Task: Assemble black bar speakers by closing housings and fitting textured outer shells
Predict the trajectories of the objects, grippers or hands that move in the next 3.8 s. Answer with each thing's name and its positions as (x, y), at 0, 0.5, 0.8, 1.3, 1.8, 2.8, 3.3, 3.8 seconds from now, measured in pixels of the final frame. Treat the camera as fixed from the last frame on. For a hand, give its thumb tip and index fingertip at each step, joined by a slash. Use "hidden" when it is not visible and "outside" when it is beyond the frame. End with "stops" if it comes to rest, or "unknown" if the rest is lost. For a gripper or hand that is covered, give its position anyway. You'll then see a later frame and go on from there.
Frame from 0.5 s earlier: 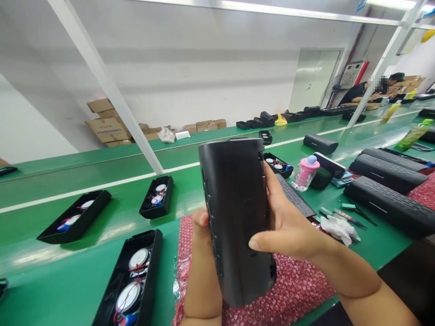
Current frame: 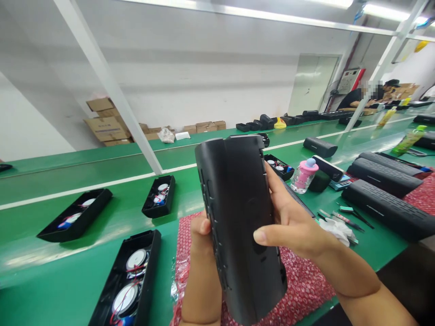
black bar speaker with textured shell: (240, 226) hidden hidden hidden (270, 187) (211, 176) (202, 175) (221, 175)
open black housing with speaker drivers: hidden hidden hidden hidden (174, 186) (174, 186) (174, 186) (185, 185)
right hand: (253, 236)/(255, 158) (256, 229)/(251, 161) (261, 198)/(253, 157) (259, 196)/(252, 161) (284, 189)/(248, 197) unknown

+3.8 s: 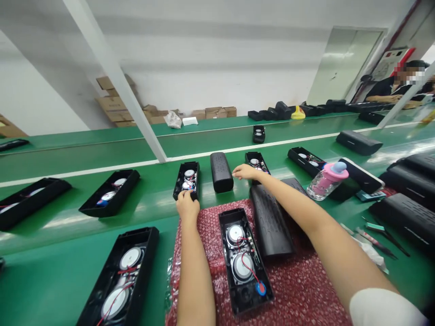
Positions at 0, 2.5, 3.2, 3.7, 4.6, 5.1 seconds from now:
black bar speaker with textured shell: (271, 222) (271, 222) (267, 220) (264, 216) (275, 229) (276, 230)
black bar speaker with textured shell: (300, 201) (300, 201) (301, 210) (318, 217) (305, 224) (306, 224)
open black housing with speaker drivers: (188, 180) (202, 253) stops
open black housing with speaker drivers: (257, 166) (30, 320) (41, 305) stops
right hand: (234, 175)/(235, 174) outside (304, 206)/(302, 210) (319, 216)/(326, 204) (302, 228)/(306, 207) (313, 224)/(303, 206)

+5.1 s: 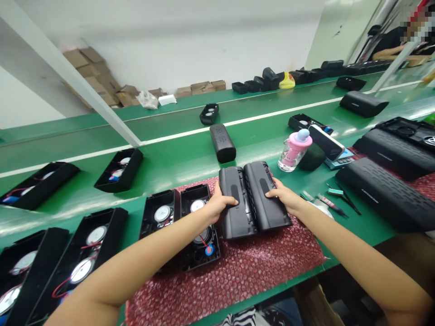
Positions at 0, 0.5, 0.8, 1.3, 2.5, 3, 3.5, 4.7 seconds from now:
black bar speaker with textured shell: (266, 195) (266, 195) (266, 195) (266, 195) (267, 195) (266, 194) (267, 194) (266, 181)
right hand: (268, 194)/(266, 179) (267, 193)/(265, 179) (266, 193)/(266, 177) (267, 193)/(266, 178) (267, 193)/(266, 178) (267, 193)/(265, 178) (260, 194)/(269, 171) (272, 186)/(270, 170)

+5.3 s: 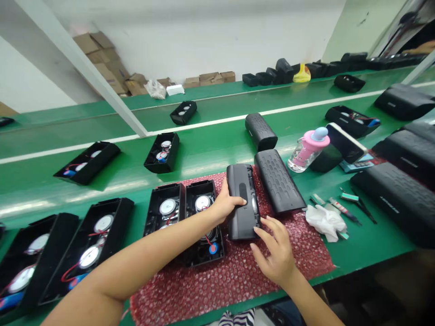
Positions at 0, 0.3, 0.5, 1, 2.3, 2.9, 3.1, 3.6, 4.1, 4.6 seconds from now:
black bar speaker with textured shell: (243, 201) (243, 200) (243, 201) (248, 198) (251, 194) stops
open black housing with speaker drivers: (204, 222) (204, 222) (204, 222) (204, 222) (203, 225) (201, 247) (203, 246) (205, 241) (205, 222) (205, 221)
open black housing with speaker drivers: (166, 220) (166, 220) (166, 220) (166, 220) (168, 227) (153, 224) (153, 225) (154, 224) (152, 223) (155, 220)
left hand: (246, 202)/(234, 177) (247, 201)/(235, 176) (247, 201)/(235, 174) (251, 196)/(236, 174) (182, 262)/(179, 248) (139, 236)/(131, 244) (138, 222)/(138, 228) (148, 218)/(144, 222) (140, 220)/(139, 223) (141, 216)/(140, 221)
right hand: (258, 242)/(256, 231) (250, 237)/(252, 215) (249, 238)/(251, 215) (245, 230)/(260, 211) (216, 236)/(218, 229) (200, 267)/(210, 244) (204, 274)/(212, 243) (196, 265)/(207, 239) (189, 241)/(202, 222) (181, 218)/(203, 220)

